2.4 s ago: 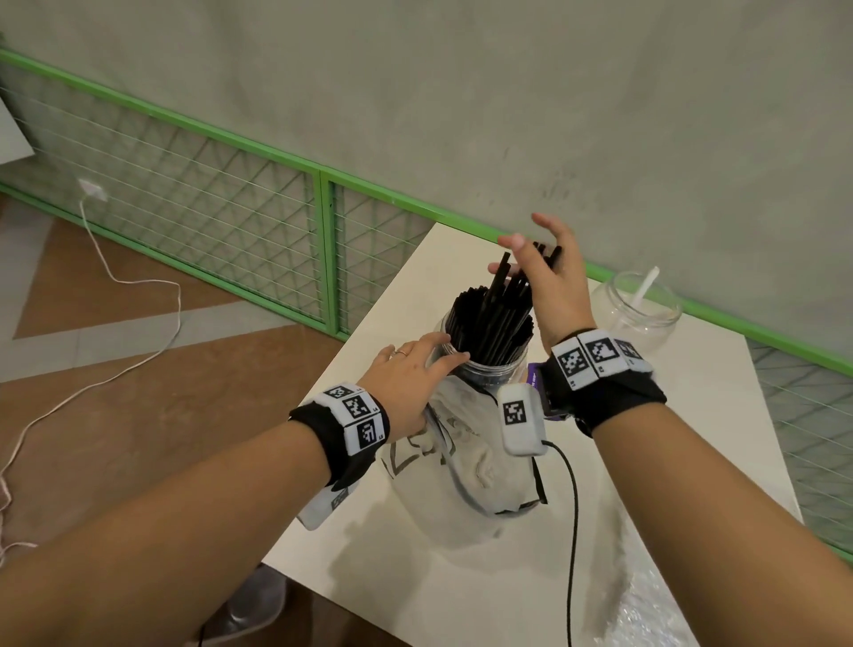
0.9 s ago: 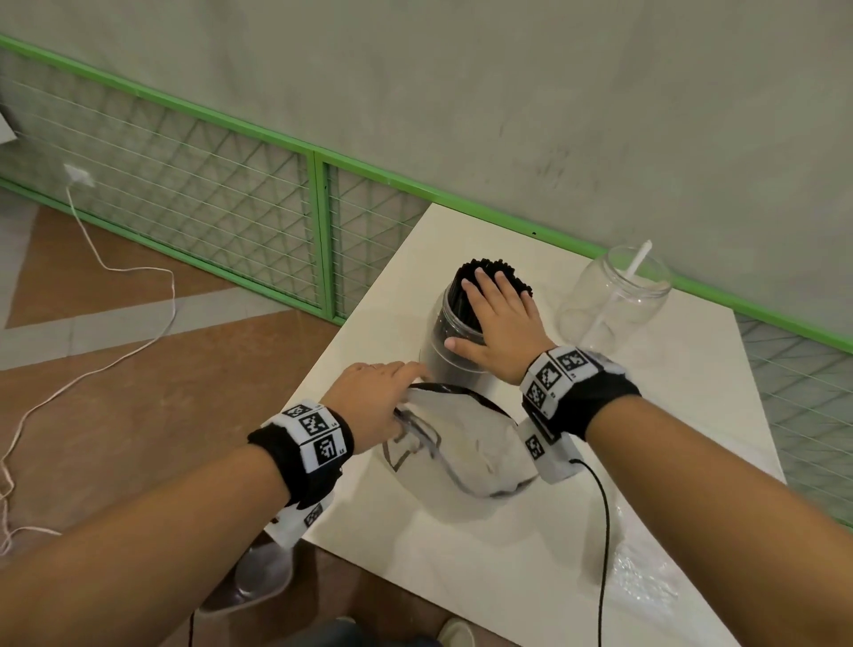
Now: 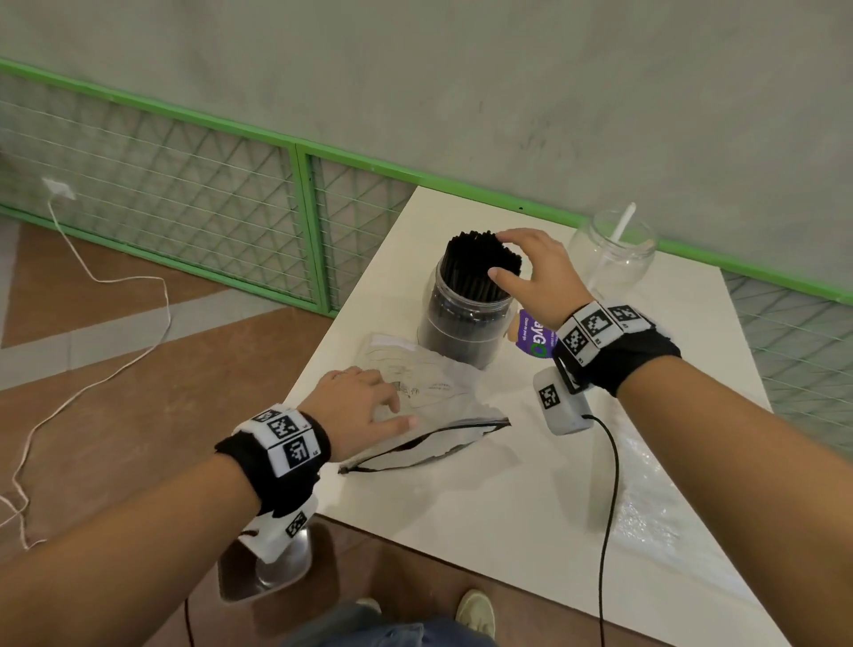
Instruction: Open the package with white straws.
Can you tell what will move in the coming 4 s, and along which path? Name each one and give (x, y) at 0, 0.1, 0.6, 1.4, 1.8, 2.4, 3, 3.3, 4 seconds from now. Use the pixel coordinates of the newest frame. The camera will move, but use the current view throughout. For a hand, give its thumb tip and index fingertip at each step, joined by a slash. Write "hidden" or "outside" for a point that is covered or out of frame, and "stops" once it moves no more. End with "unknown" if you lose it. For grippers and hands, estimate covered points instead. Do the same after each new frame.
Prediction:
round clear glass jar: (612, 256) (612, 256) hidden hidden hidden (716, 362) stops
clear plastic package of white straws: (660, 507) (660, 507) (660, 507) (660, 507) (660, 507) (682, 497) (700, 489) (722, 490) outside
left hand: (415, 420)/(397, 415) (400, 406)/(380, 417) unknown
right hand: (493, 268)/(496, 237) (517, 261)/(521, 237) unknown

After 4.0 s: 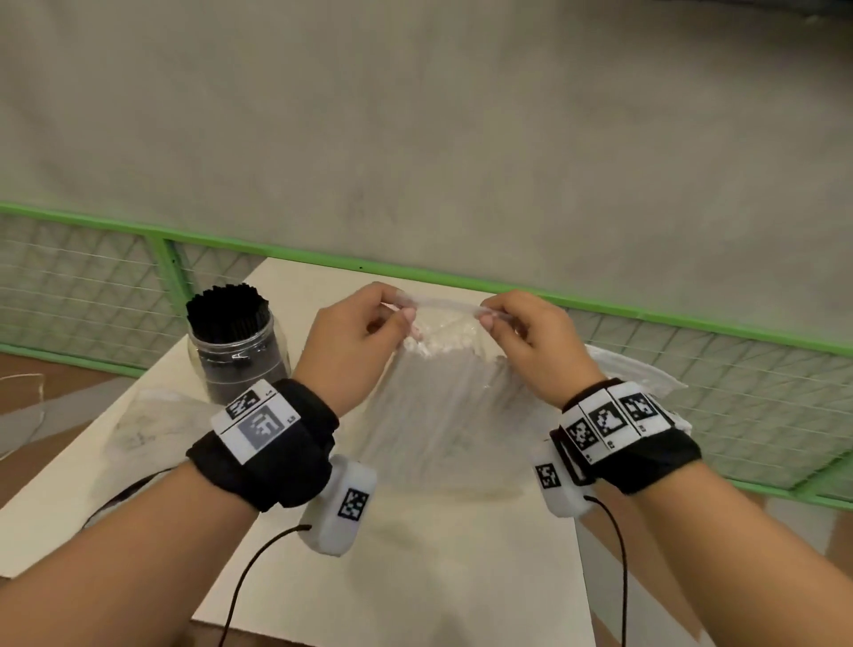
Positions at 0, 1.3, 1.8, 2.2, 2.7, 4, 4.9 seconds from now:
clear plastic package of white straws: (444, 407) (396, 451) (411, 422) (414, 417) (413, 419) (439, 387) (444, 381)
left hand: (410, 307)/(414, 309) (260, 351)/(264, 362) (310, 350)/(310, 315) (326, 359)/(333, 354) (422, 400)/(420, 350) (359, 334)/(378, 335) (357, 342)/(376, 348)
right hand: (485, 316)/(477, 315) (528, 360)/(530, 365) (548, 349)/(535, 344) (544, 350)/(528, 342) (533, 345)/(509, 340) (554, 330)/(548, 319) (555, 301)/(544, 301)

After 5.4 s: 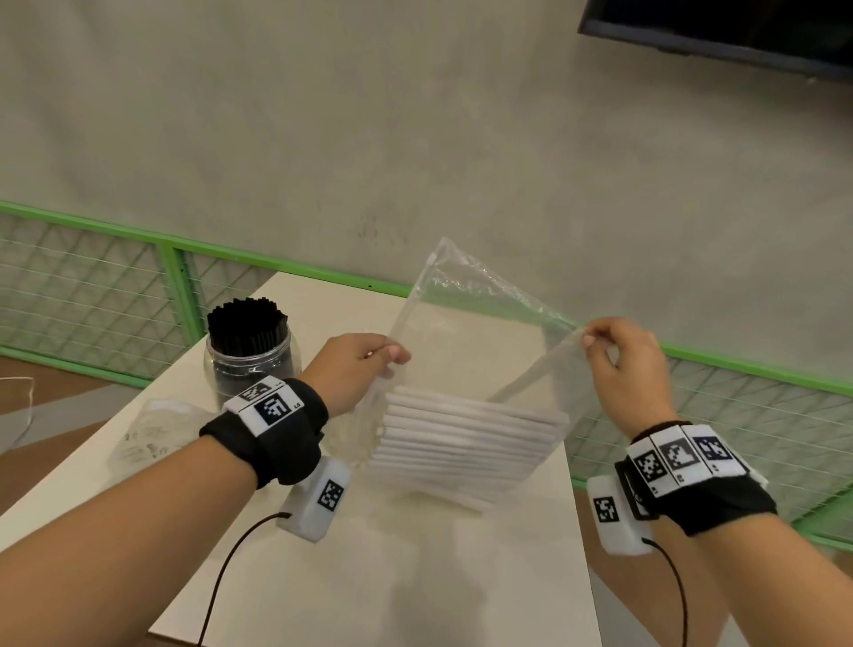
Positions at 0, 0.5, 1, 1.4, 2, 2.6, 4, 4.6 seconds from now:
clear plastic package of white straws: (467, 400) (436, 425) (424, 428) (391, 453) (396, 471) (395, 465) (383, 470) (388, 465)
left hand: (392, 345)/(410, 355) (435, 364)/(436, 337) (363, 411)/(345, 367) (340, 419)/(336, 377) (377, 413)/(378, 391) (365, 472)/(379, 422) (374, 448)/(377, 402) (348, 419)/(357, 388)
right hand: (586, 339)/(582, 334) (481, 334)/(488, 323) (527, 339)/(533, 338) (514, 438)/(511, 438) (449, 451)/(440, 433) (424, 452)/(429, 430) (384, 494)/(408, 421) (395, 500)/(409, 442)

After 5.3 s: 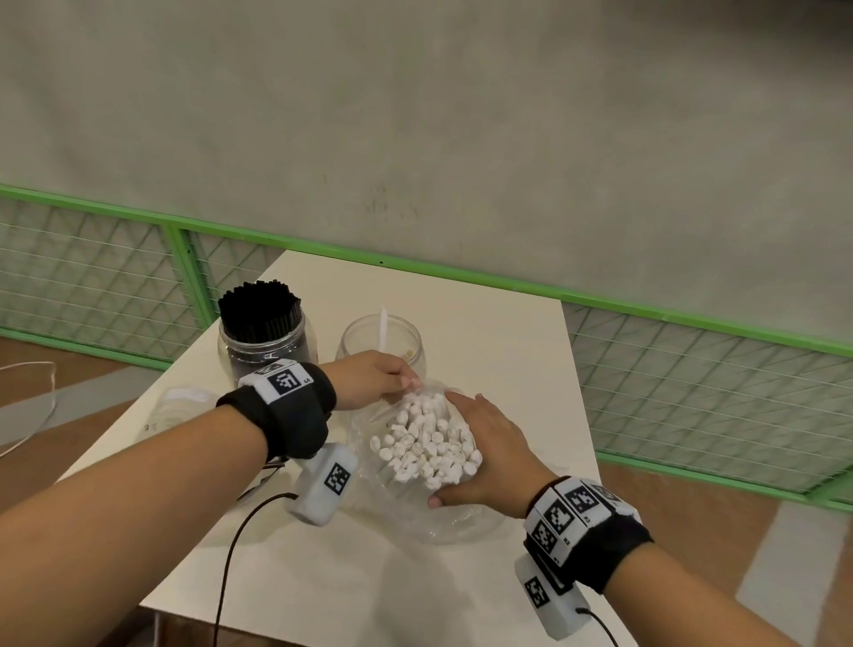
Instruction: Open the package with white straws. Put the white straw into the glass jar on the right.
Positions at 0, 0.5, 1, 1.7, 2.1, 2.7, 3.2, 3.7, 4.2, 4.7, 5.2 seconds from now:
clear plastic package of white straws: (426, 460) (427, 463) (425, 462) (419, 449) (388, 458) (409, 475) (372, 470) (350, 471) (321, 478) (314, 465) (328, 486)
bunch of wrapped white straws: hidden hidden hidden hidden hidden hidden hidden (408, 419) (377, 423) (376, 403) (377, 399)
left hand: (411, 379)/(417, 392) (394, 408)/(395, 397) (375, 410)/(387, 386) (396, 458)/(390, 426) (370, 484)/(351, 418) (407, 445)/(403, 397) (374, 444)/(370, 407) (354, 469)/(312, 373) (298, 447)/(297, 396) (284, 441)/(284, 399) (371, 462)/(339, 406)
right hand: (427, 507)/(444, 393) (426, 496)/(427, 402) (425, 487)/(422, 417) (416, 480)/(427, 418) (405, 489)/(415, 434) (395, 464)/(406, 420) (381, 447)/(377, 420) (388, 442)/(391, 423) (353, 445)/(350, 415) (354, 422)/(355, 393) (351, 416)/(355, 391)

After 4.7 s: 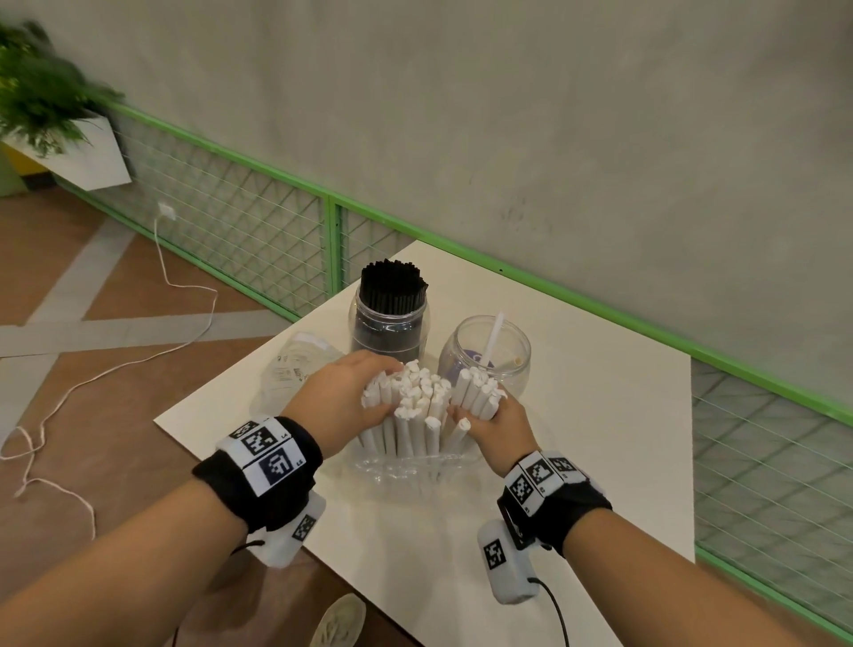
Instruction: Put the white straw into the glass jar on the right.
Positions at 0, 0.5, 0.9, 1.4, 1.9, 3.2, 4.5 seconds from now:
clear plastic package of white straws: (411, 434) (420, 456) (424, 457) (421, 450) (418, 452) (417, 430) (416, 424)
bunch of wrapped white straws: (476, 398) (478, 394) (475, 401) (481, 406) (458, 410) (490, 342) (490, 342)
left hand: (392, 404)/(401, 367) (465, 448)/(445, 389) (461, 416)/(446, 371) (425, 399)/(416, 389) (427, 404)/(425, 394) (421, 392)/(426, 384) (418, 390)/(424, 382)
right hand: (452, 409)/(459, 382) (451, 402)/(459, 381) (449, 412)/(458, 389) (460, 418)/(467, 406) (432, 425)/(443, 394) (498, 319)/(530, 307) (489, 382)/(502, 379)

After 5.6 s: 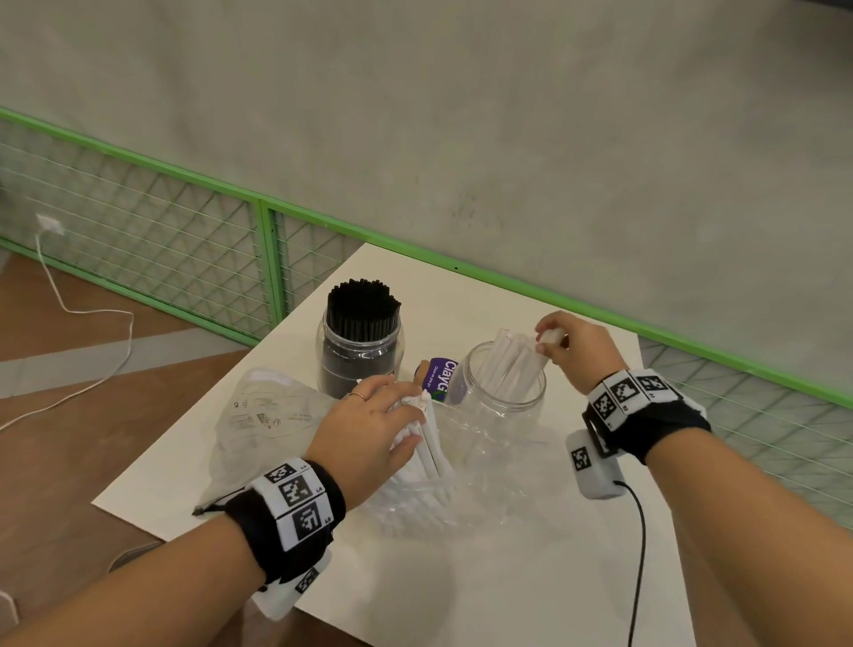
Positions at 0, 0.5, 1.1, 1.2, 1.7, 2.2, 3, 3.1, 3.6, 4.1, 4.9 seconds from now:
clear plastic package of white straws: (424, 474) (426, 475) (431, 496) (435, 496) (444, 507) (451, 500) (455, 492) (454, 491) (445, 485) (443, 487) (438, 510)
bunch of wrapped white straws: hidden hidden (474, 439) (486, 438) (503, 452) (633, 316) (522, 372) (525, 368) (502, 364) (509, 367) (509, 367)
left hand: (417, 437)/(417, 426) (421, 435)/(424, 423) (451, 460)/(446, 426) (452, 453)/(445, 434) (460, 449)/(454, 438) (463, 451)/(459, 439) (463, 449)/(461, 436) (461, 448)/(460, 437) (451, 445)/(452, 432) (450, 441)/(454, 427) (443, 450)/(447, 406)
right hand: (541, 347)/(536, 335) (490, 400)/(487, 375) (445, 462)/(451, 448) (455, 453)/(460, 448) (470, 474)/(472, 464) (596, 302)/(601, 299) (520, 349)/(567, 317) (517, 334)/(561, 297) (506, 351)/(511, 324) (519, 363)/(531, 328) (423, 475)/(430, 443)

